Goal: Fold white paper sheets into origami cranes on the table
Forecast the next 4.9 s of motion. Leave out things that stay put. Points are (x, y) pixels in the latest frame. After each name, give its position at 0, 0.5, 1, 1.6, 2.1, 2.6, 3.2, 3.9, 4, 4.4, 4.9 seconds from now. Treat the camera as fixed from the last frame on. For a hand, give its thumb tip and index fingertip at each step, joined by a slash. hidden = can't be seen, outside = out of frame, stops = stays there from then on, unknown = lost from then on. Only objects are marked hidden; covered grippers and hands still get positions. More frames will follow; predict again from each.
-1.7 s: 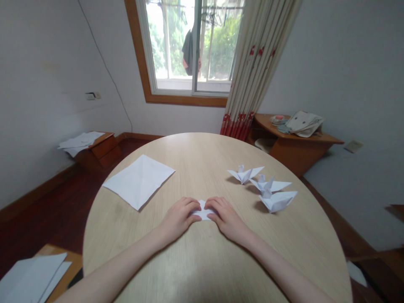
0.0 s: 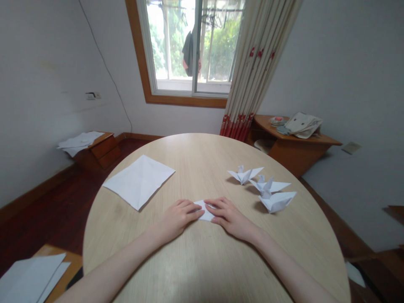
partly folded white paper crane: (205, 211) (204, 211) (203, 214) (199, 217) (199, 211) (201, 210) (202, 212) stops
left hand: (195, 216)/(205, 214) (196, 215)/(202, 210) (198, 220)/(200, 210) (203, 225)/(197, 208) (196, 217)/(198, 209) (192, 213)/(199, 211) (194, 215)/(203, 214) (201, 225)/(199, 220) (202, 230)/(200, 220) (201, 218)/(201, 222) (199, 217)/(201, 215)
right hand: (211, 219)/(201, 209) (209, 220)/(201, 213) (209, 220)/(202, 213) (212, 221)/(202, 220) (212, 223)/(202, 224) (209, 228)/(199, 229) (211, 222)/(197, 220) (207, 221)/(202, 225) (208, 221)/(202, 224) (208, 217)/(207, 223) (208, 216)/(207, 220)

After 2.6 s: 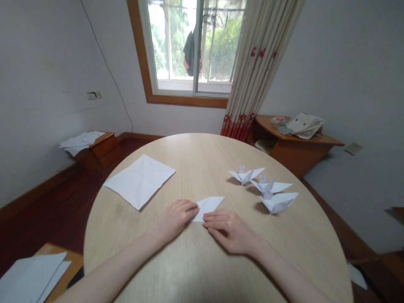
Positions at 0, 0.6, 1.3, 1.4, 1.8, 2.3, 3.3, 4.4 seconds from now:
left hand: (193, 213)/(200, 211) (195, 215)/(204, 214) (202, 226)/(200, 220) (203, 231)/(201, 220) (202, 219)/(202, 222) (200, 217)/(201, 215) (201, 221)/(201, 215) (198, 222)/(205, 218)
right hand: (210, 229)/(200, 230) (212, 223)/(198, 220) (208, 221)/(203, 225) (209, 221)/(203, 224) (209, 217)/(208, 224) (209, 217)/(207, 220) (212, 216)/(207, 214) (214, 217)/(203, 216)

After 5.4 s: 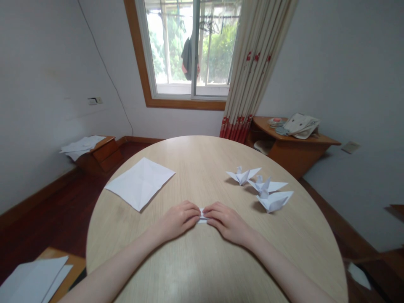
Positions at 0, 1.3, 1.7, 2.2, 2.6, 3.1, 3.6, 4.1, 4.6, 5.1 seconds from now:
left hand: (199, 218)/(203, 220) (196, 216)/(193, 213) (200, 221)/(192, 216) (196, 213)/(201, 211) (200, 220)/(201, 219) (199, 219)/(201, 223) (200, 218)/(202, 222) (197, 220)/(201, 221) (196, 219)/(200, 218) (198, 216)/(200, 217)

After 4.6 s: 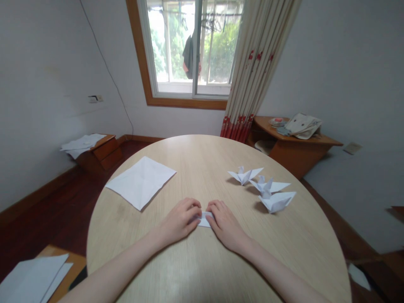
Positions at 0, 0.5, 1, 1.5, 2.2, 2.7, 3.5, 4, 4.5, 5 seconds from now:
partly folded white paper crane: (204, 219) (203, 216) (201, 212) (201, 211) (202, 221) (202, 228) stops
left hand: (198, 219)/(201, 218) (199, 215)/(202, 217) (195, 213)/(202, 207) (196, 213)/(201, 203) (195, 210)/(197, 198) (196, 215)/(203, 215) (195, 234)/(201, 220) (198, 225)/(201, 222) (198, 216)/(201, 208) (196, 216)/(198, 199)
right hand: (209, 214)/(206, 216) (210, 214)/(203, 212) (208, 216)/(198, 206) (207, 219)/(198, 207) (208, 224)/(197, 216) (207, 245)/(199, 223) (208, 244)/(199, 220) (207, 221)/(201, 221) (208, 215)/(203, 215) (208, 216)/(201, 208)

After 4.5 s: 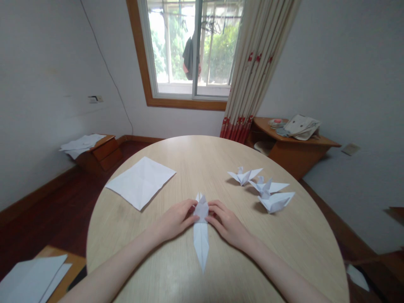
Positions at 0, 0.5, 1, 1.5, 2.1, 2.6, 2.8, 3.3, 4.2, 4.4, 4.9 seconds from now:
left hand: (198, 216)/(200, 209) (196, 217)/(198, 199) (195, 216)/(200, 201) (196, 216)/(198, 216) (197, 221)/(198, 214) (198, 219)/(198, 216) (198, 219)/(199, 216) (199, 214)/(201, 213) (193, 219)/(199, 209) (190, 216)/(199, 210) (196, 215)/(199, 214)
right hand: (207, 216)/(202, 215) (208, 216)/(201, 209) (208, 216)/(201, 201) (206, 217)/(198, 204) (207, 215)/(198, 202) (209, 211)/(209, 219) (209, 210)/(209, 220) (208, 213)/(205, 217) (207, 218)/(201, 218) stops

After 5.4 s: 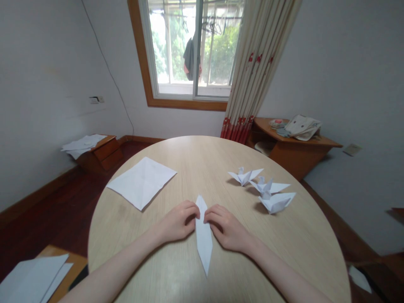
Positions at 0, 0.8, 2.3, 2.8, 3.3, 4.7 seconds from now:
partly folded white paper crane: (203, 231) (202, 219) (202, 213) (202, 213) (202, 213) (203, 205)
left hand: (194, 220)/(201, 222) (201, 229)/(202, 223) (199, 218)/(204, 206) (201, 223)/(203, 207) (200, 225)/(203, 208) (198, 211)/(196, 187)
right hand: (212, 223)/(203, 226) (209, 225)/(206, 227) (208, 217)/(201, 202) (209, 217)/(201, 203) (208, 215)/(201, 202) (210, 212)/(211, 216)

